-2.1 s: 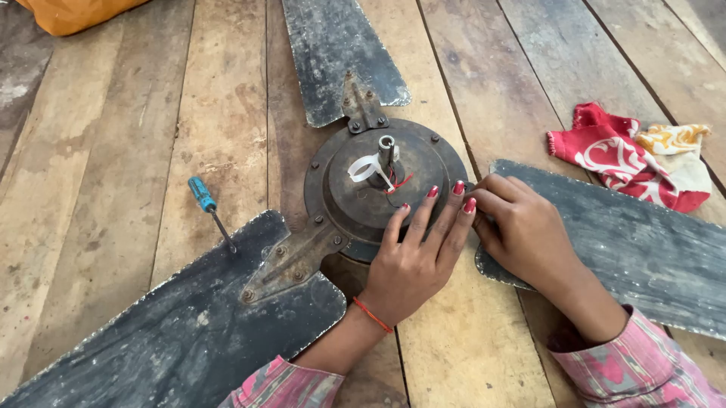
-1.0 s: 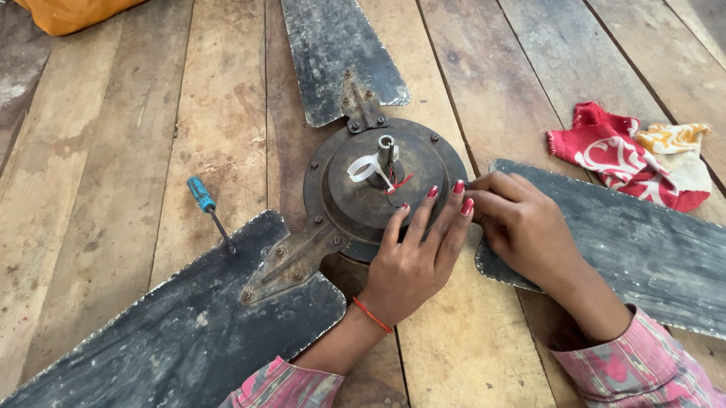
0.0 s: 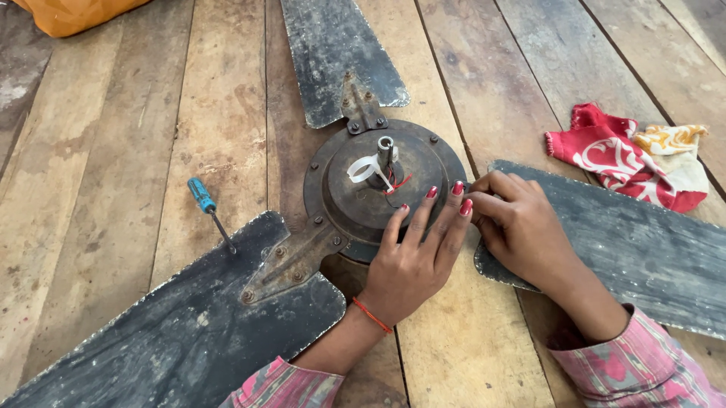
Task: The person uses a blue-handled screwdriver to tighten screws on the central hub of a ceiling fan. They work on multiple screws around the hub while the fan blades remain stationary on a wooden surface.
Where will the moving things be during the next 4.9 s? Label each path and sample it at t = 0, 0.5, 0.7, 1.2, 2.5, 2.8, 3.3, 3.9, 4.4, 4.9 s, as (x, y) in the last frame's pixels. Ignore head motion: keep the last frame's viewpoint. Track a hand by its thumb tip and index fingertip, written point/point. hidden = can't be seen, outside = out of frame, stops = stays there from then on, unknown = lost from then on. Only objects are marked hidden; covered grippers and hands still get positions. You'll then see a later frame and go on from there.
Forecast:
left hand: (454, 240)/(464, 201) (455, 239)/(464, 201) (454, 239)/(465, 201) (455, 240)/(464, 202) (400, 285)/(324, 203) (387, 282)/(312, 215) (387, 286)/(311, 216) (385, 283)/(313, 217) (385, 283)/(316, 218) (385, 287)/(325, 218)
right hand: (478, 221)/(466, 203) (478, 222)/(465, 204) (477, 221)/(468, 204) (473, 220)/(470, 206) (461, 221)/(464, 210) (461, 219)/(471, 210) (458, 218)/(467, 208) (457, 217)/(468, 210) (459, 217)/(467, 210) (334, 256)/(335, 240)

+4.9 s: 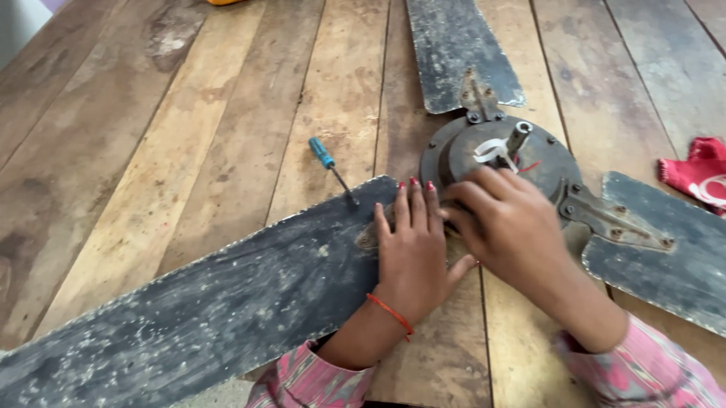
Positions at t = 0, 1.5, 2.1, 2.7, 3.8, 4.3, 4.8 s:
blue-handled screwdriver: (330, 165) (389, 130) (640, 128) (663, 134) (657, 130) (659, 127) (655, 131)
left hand: (472, 261)/(427, 186) (476, 255)/(428, 185) (469, 253)/(422, 183) (565, 245)/(551, 177) (553, 237)/(551, 177) stops
right hand: (445, 214)/(449, 199) (388, 142)/(384, 130) (648, 128)/(664, 96) (655, 141)/(685, 96) (630, 146)/(685, 93) (630, 144)/outside (649, 136)/(725, 63)

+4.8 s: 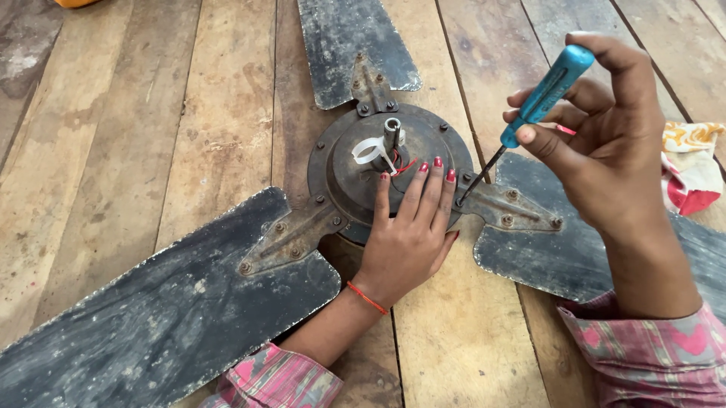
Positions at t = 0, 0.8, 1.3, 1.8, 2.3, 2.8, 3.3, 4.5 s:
blue-handled screwdriver: (520, 127) (523, 129) (524, 132) (529, 131) stops
right hand: (520, 130)/(574, 51) (530, 122)/(578, 49) (526, 123)/(588, 58) (537, 120)/(594, 57) (550, 123)/(598, 65) (544, 121)/(595, 63) (534, 122)/(599, 59) (538, 122)/(603, 61)

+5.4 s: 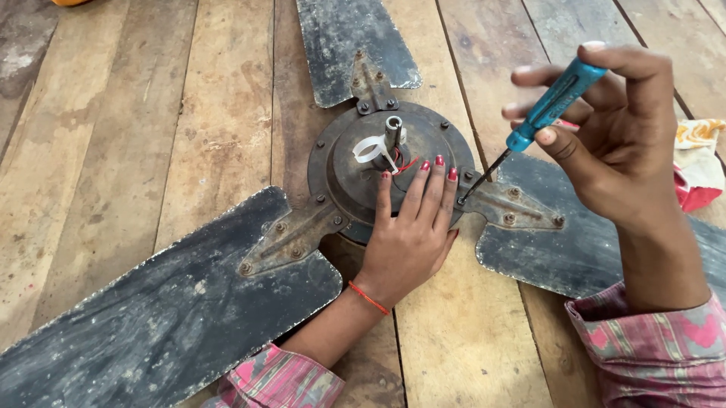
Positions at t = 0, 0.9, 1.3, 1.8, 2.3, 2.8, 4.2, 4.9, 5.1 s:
blue-handled screwdriver: (525, 134) (535, 133) (539, 134) (538, 132) (534, 137) (533, 131) (541, 137) stops
right hand: (534, 127)/(585, 66) (531, 125)/(616, 69) (528, 120)/(606, 57) (548, 111)/(589, 58) (527, 130)/(595, 76) (533, 115)/(590, 57) (538, 129)/(589, 60) (559, 119)/(590, 71) (557, 116)/(588, 63)

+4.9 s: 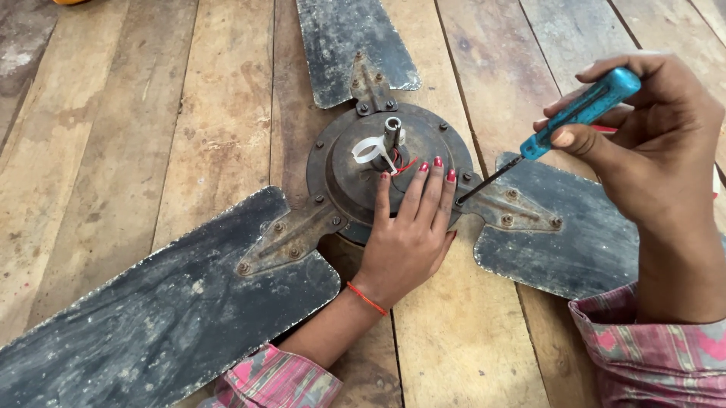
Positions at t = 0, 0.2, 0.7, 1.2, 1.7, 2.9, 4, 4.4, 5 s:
blue-handled screwdriver: (540, 142) (539, 140) (547, 141) (546, 134) (521, 142) (528, 143) (529, 136) stops
right hand: (556, 121)/(585, 74) (553, 119)/(583, 67) (578, 120)/(589, 62) (574, 115)/(619, 27) (526, 141)/(564, 69) (503, 139)/(601, 63) (545, 113)/(590, 65) (540, 119)/(588, 60) (546, 116)/(575, 46)

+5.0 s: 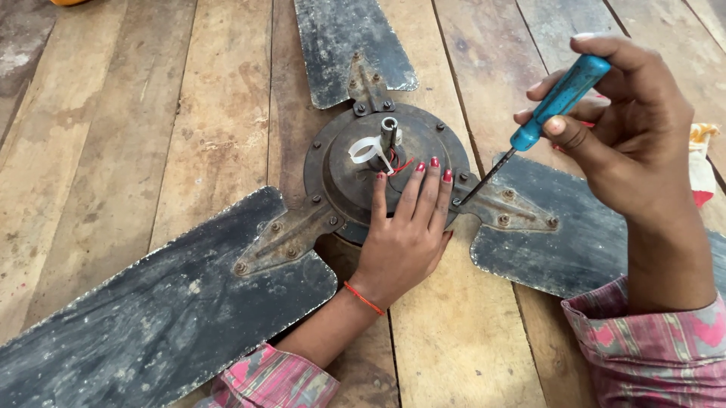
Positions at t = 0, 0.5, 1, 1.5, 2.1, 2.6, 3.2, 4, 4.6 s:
blue-handled screwdriver: (530, 133) (528, 133) (521, 144) (531, 140) (545, 113) (537, 117) stops
right hand: (545, 116)/(575, 46) (541, 118)/(577, 56) (531, 130)/(582, 74) (537, 120)/(600, 57) (560, 94)/(619, 38) (540, 106)/(609, 45) (535, 109)/(615, 50) (551, 102)/(612, 46) (561, 102)/(624, 70)

